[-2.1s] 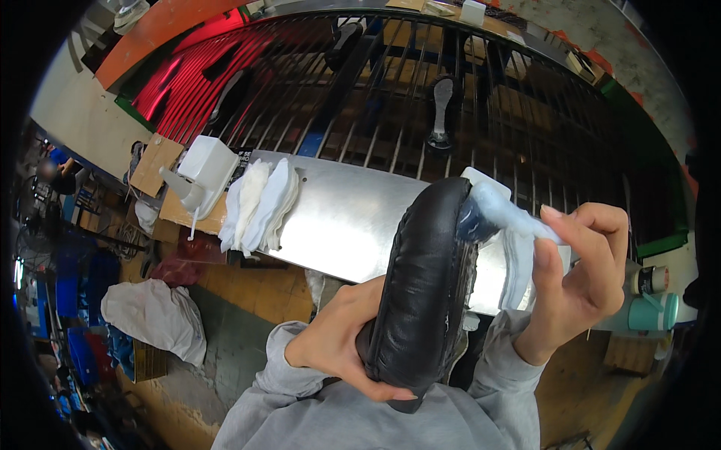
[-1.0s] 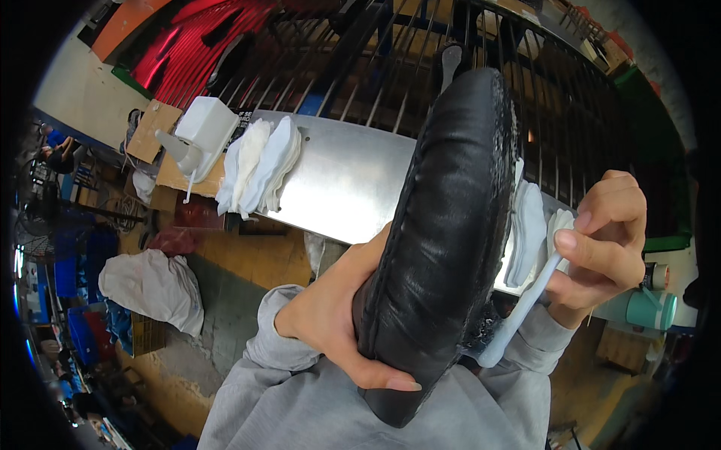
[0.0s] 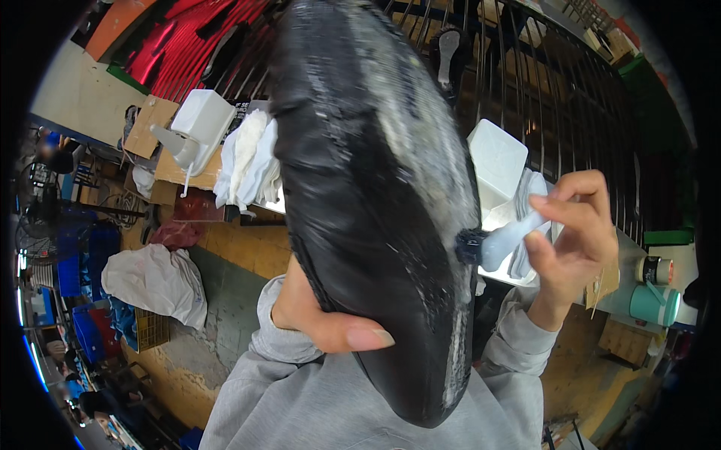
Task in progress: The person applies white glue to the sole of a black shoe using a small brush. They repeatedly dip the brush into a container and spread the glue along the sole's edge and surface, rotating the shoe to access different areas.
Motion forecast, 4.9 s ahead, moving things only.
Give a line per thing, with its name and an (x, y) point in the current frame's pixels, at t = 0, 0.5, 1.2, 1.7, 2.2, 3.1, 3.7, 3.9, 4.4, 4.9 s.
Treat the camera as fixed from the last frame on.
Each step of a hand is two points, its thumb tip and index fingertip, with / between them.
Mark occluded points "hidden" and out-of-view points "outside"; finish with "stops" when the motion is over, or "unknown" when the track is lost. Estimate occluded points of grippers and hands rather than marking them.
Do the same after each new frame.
black leather shoe on teal last: (383, 208) (360, 202) (346, 209) (339, 211) (364, 230) (374, 248) (375, 278) (374, 280) (368, 296) (367, 309)
small white glue brush: (509, 236) (498, 270) (498, 318) (493, 303) (499, 313) (488, 302) (452, 286) (418, 273) (423, 287) (427, 284)
left hand: (373, 343)/(400, 233) (365, 346)/(400, 240) (324, 316)/(365, 219) (271, 245)/(322, 173) (268, 181)/(335, 150) (314, 176)/(366, 172) (345, 204)/(403, 213) (344, 199)/(404, 202) (371, 218)/(417, 228) (386, 227)/(447, 240)
right hand: (504, 253)/(528, 204) (490, 261)/(529, 215) (487, 309)/(514, 265) (490, 295)/(515, 255) (486, 309)/(509, 265) (474, 299)/(489, 254) (437, 278)/(442, 237) (418, 263)/(418, 216) (417, 276)/(412, 237) (428, 269)/(425, 237)

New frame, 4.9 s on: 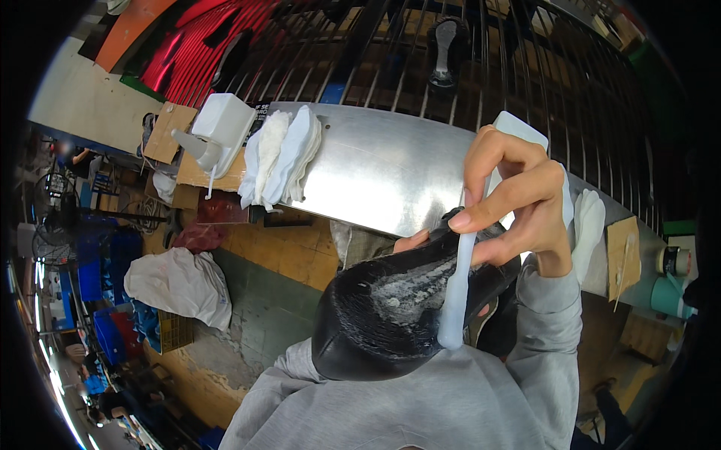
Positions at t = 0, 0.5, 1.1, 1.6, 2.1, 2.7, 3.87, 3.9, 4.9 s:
black leather shoe on teal last: (400, 304) (381, 275) (220, 143) (352, 147) (421, 158) (473, 195) (411, 192) (413, 186) (405, 189)
small white glue brush: (461, 276) (533, 200) (505, 223) (526, 237) (524, 190) (608, 173) (536, 312) (541, 298) (530, 310)
left hand: (416, 221)/(477, 232) (284, 217)/(386, 170) (166, 289)/(184, 118) (354, 175)/(269, 173) (436, 212)/(402, 257) (470, 243)/(470, 367) (437, 190)/(439, 217) (434, 187)/(430, 210) (443, 173)/(394, 132)
right hand: (460, 261)/(458, 228) (525, 212)/(534, 183) (517, 230)/(526, 223) (527, 245)/(541, 214) (510, 213)/(560, 161) (585, 174)/(633, 120) (518, 309)/(553, 254) (520, 299)/(556, 242) (518, 312)/(547, 259)

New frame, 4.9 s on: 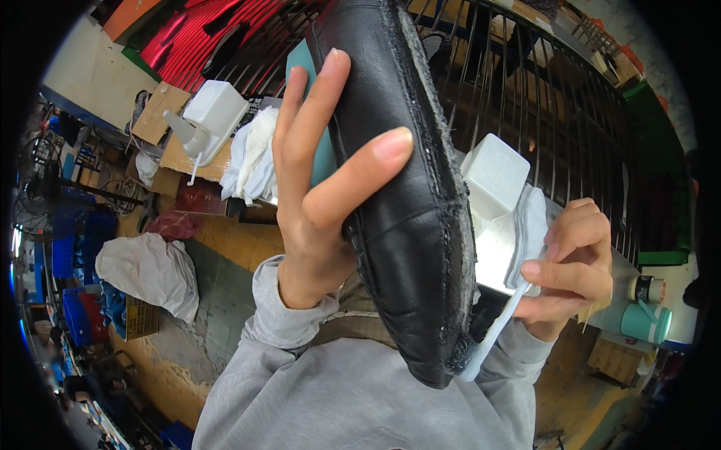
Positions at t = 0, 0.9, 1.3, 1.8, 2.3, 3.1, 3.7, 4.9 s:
black leather shoe on teal last: (394, 191) (289, 226) (222, 182) (354, 197) (375, 214) (395, 232) (409, 269) (382, 276)
small white glue brush: (501, 318) (505, 226) (488, 235) (479, 291) (464, 228) (501, 303) (460, 274) (408, 231)
left hand: (430, 182)/(394, 136) (327, 178)/(286, 108) (332, 206)/(283, 99) (357, 160)/(285, 101) (399, 186)/(342, 125) (400, 193)/(342, 110) (424, 288)/(421, 205) (406, 324)/(405, 200)
right hand: (489, 321)/(521, 271) (505, 247)/(523, 233) (494, 246)/(505, 241) (470, 299)/(486, 258) (458, 244)/(488, 203) (473, 320)/(503, 255) (437, 285)/(459, 210) (441, 250)/(439, 203)

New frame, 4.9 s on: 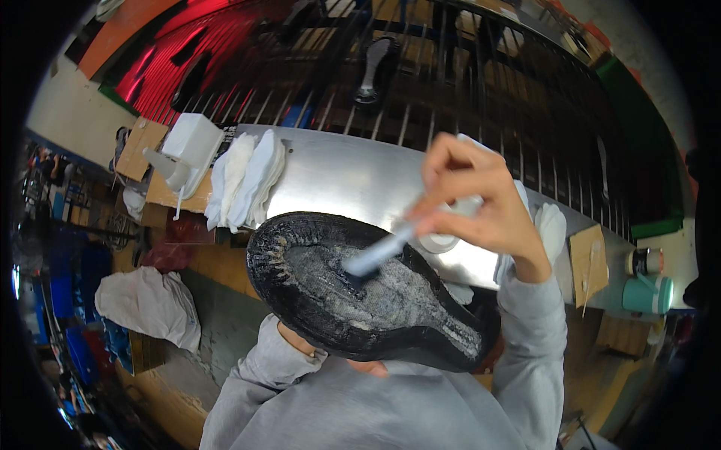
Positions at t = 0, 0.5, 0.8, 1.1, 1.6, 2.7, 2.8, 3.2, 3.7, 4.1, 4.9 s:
black leather shoe on teal last: (366, 292) (350, 269) (279, 222) (274, 227) (308, 175) (393, 202) (375, 207) (348, 203) (342, 202) (348, 212) (300, 220)
small white glue brush: (385, 247) (525, 198) (580, 216) (579, 223) (482, 330) (569, 48) (555, 67) (450, 207) (380, 272) (446, 197) (472, 244)
white felt sole pad: (550, 231) (550, 231) (550, 231) (558, 250) (488, 300) (403, 215) (381, 207) (358, 175) (350, 174) (359, 188) (288, 203)
left hand: (395, 336)/(382, 216) (270, 279)/(336, 214) (208, 217)/(310, 156) (259, 215)/(300, 165) (225, 167)/(275, 132) (289, 185)/(373, 158) (279, 181)/(361, 156) (271, 161)/(342, 141) (266, 168)/(337, 147) (275, 172)/(336, 156) (229, 203)/(292, 163)
right hand: (420, 262)/(414, 216) (525, 225)/(525, 213) (568, 221)/(576, 220) (567, 230)/(571, 233) (490, 331)/(485, 320) (412, 127)/(518, 50) (401, 182)/(504, 84) (420, 276)/(430, 238) (393, 284)/(388, 266) (398, 284)/(432, 229) (487, 254)/(492, 244)

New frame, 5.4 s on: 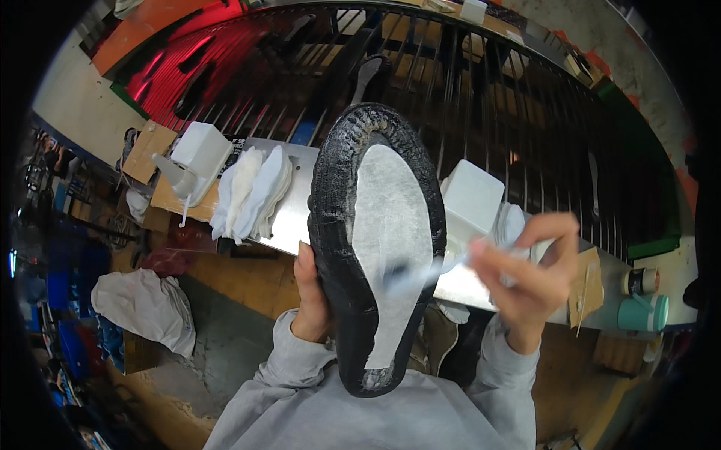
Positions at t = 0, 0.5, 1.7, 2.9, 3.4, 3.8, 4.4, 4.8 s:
black leather shoe on teal last: (377, 247) (385, 250) (343, 237) (525, 125) (500, 95) (490, 65) stops
small white glue brush: (439, 268) (450, 264) (409, 321) (477, 267) stops
white felt sole pad: (392, 247) (402, 250) (357, 217) hidden (500, 94) (497, 79) (491, 59) (491, 59)
black leather shoe on teal last: (594, 183) (594, 183) (594, 183) (594, 183) (594, 183) (594, 183) (623, 158) (585, 189)
left hand: (293, 243)/(354, 209) (297, 255)/(375, 222) (273, 200)/(330, 181) (372, 237)/(365, 187) (379, 224)/(384, 214) (362, 202)/(366, 194) (371, 210)/(380, 206) (450, 229)/(454, 188)
right hand: (462, 265)/(477, 239) (477, 257)/(496, 220) (422, 320)/(420, 295) (514, 136)/(539, 146) (488, 129)/(506, 127) (509, 109)/(521, 91) (582, 180)/(595, 172) (606, 231)/(582, 181)

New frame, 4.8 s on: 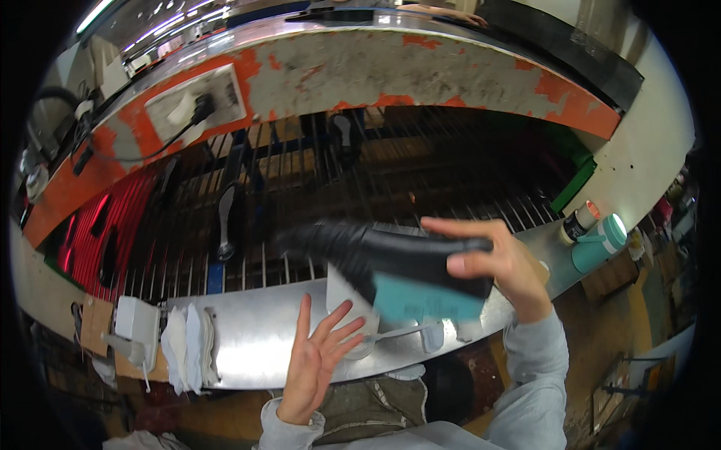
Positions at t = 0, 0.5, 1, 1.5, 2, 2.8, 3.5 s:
small white glue brush: (400, 332) (386, 331) (372, 337) (373, 336) (356, 349) (307, 402) (305, 390)
black leather shoe on teal last: (394, 264) (227, 397) (225, 400) (208, 404) (256, 383) (273, 387) (276, 383)
left hand: (311, 346)/(318, 298) (226, 391)/(275, 388) (225, 375)/(267, 382) (164, 417)/(202, 351) (207, 406)/(238, 349) (234, 423)/(278, 363) (213, 395)/(255, 346)
right hand: (456, 269)/(425, 227) (398, 335)/(393, 325) (381, 344)/(373, 331) (382, 340)/(376, 330) (361, 347)/(354, 331) (323, 386)/(297, 374) (323, 381)/(307, 370)

